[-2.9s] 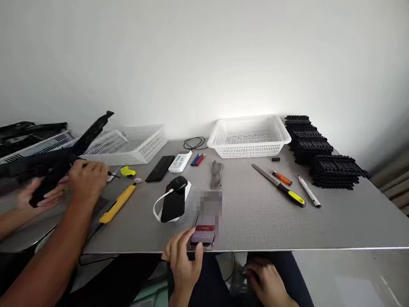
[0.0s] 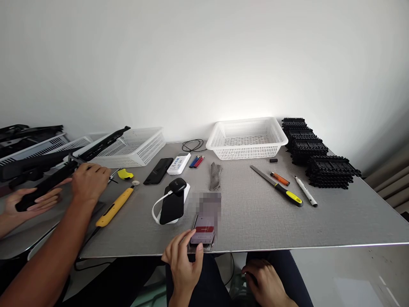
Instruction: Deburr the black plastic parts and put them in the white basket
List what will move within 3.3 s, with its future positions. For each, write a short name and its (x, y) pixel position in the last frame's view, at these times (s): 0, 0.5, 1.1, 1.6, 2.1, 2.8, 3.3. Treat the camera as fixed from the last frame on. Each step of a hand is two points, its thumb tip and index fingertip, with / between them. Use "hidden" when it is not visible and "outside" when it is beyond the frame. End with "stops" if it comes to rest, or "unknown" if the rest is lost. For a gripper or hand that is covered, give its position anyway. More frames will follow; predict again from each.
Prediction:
left hand: (199, 243)/(195, 233) (198, 244)/(195, 232) (199, 244)/(195, 233) (198, 243)/(196, 233) (198, 243)/(195, 233) (213, 242)/(191, 226) (210, 232)/(181, 222)

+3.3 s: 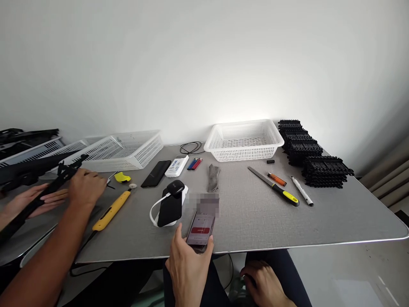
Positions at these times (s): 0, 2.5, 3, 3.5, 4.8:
smartphone in clear case: (203, 223) (187, 222) (187, 222) (188, 222) (191, 215)

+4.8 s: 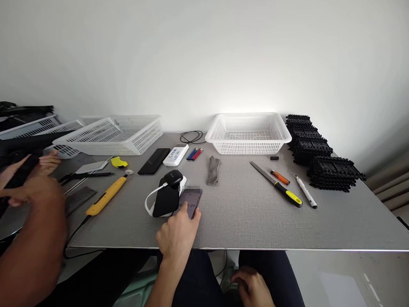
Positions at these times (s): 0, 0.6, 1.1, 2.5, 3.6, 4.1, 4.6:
smartphone in clear case: (188, 206) (188, 206) (187, 206) (179, 214) stops
black rectangular plastic part: (334, 165) (334, 165) (334, 165) (334, 158) (236, 162) (236, 160) (242, 159)
orange lighter: (280, 177) (280, 177) (280, 177) (280, 177) (274, 175) (276, 153) (232, 186)
left hand: (195, 210)/(185, 206) (195, 209)/(186, 208) (195, 209)/(186, 208) (241, 176)/(244, 167) (222, 171)/(226, 166) (222, 169)/(226, 163) (227, 173)/(230, 164)
right hand: (241, 284)/(228, 285) (240, 284)/(227, 286) (241, 287)/(228, 287) (347, 175)/(331, 165) (277, 175)/(277, 177) (273, 154)/(275, 152) (230, 176)/(233, 188)

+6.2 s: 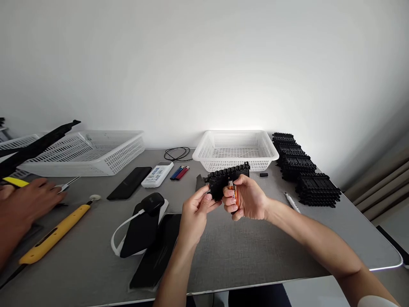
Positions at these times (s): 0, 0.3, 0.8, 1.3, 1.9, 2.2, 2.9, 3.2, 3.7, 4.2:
black rectangular plastic part: (227, 180) (220, 178) (226, 179) (233, 180) (226, 174) (236, 183) (226, 184) (232, 185) stops
orange lighter: (234, 194) (241, 187) (236, 191) (233, 199) (253, 169) (254, 170) (247, 188) (238, 200) (239, 199) (240, 194)
left hand: (214, 192)/(213, 184) (207, 190)/(206, 183) (214, 191)/(213, 184) (219, 194)/(220, 186) (226, 196)/(221, 183) (222, 193)/(220, 185) (222, 195)/(223, 187) (223, 199)/(228, 197) stops
right hand: (234, 185)/(234, 194) (241, 177)/(241, 183) (236, 182)/(237, 189) (224, 190)/(231, 200) (239, 172)/(254, 175) (241, 171)/(248, 176) (243, 176)/(244, 188) (233, 189)/(236, 199) (237, 190)/(238, 197) (238, 187)/(238, 194)

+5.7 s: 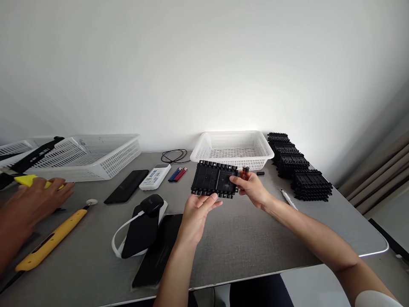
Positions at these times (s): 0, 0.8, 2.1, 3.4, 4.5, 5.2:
black rectangular plastic part: (215, 179) (226, 178) (241, 182) (227, 179) (221, 177) (227, 185)
orange lighter: (244, 176) (262, 160) (235, 197) (240, 189) (248, 169) (249, 166)
left hand: (218, 194)/(212, 194) (217, 195)/(214, 183) (231, 200)/(226, 188) (223, 195)/(218, 185) (225, 196)/(219, 184) (221, 194)/(218, 186)
right hand: (229, 178)/(237, 181) (257, 159)/(256, 163) (232, 189)/(234, 198) (238, 180)/(239, 188) (236, 169)/(246, 173) (239, 166)/(242, 169)

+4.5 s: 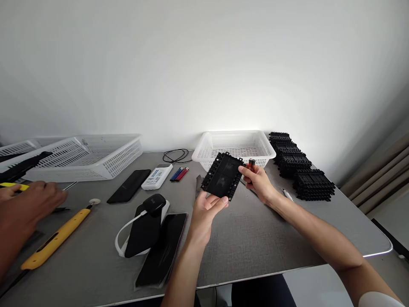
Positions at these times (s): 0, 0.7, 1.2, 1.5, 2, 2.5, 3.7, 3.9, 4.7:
black rectangular plastic part: (223, 177) (229, 185) (231, 183) (236, 184) (234, 184) (235, 184) (227, 180) (229, 177) (228, 175)
orange lighter: (250, 168) (251, 165) (239, 191) (240, 191) (242, 187) (241, 188) (253, 165) stops
left hand: (228, 196)/(221, 184) (223, 193)/(220, 186) (227, 196)/(225, 188) (230, 197)/(228, 189) (228, 196)/(227, 188) (229, 197)/(229, 188) (221, 191)/(211, 177) stops
right hand: (238, 168)/(248, 173) (241, 165)/(244, 169) (236, 185)/(237, 192) (237, 185)/(238, 192) (240, 180)/(241, 187) (238, 182)/(240, 189) (241, 171)/(245, 169) (241, 169)/(247, 168) (244, 163)/(246, 163)

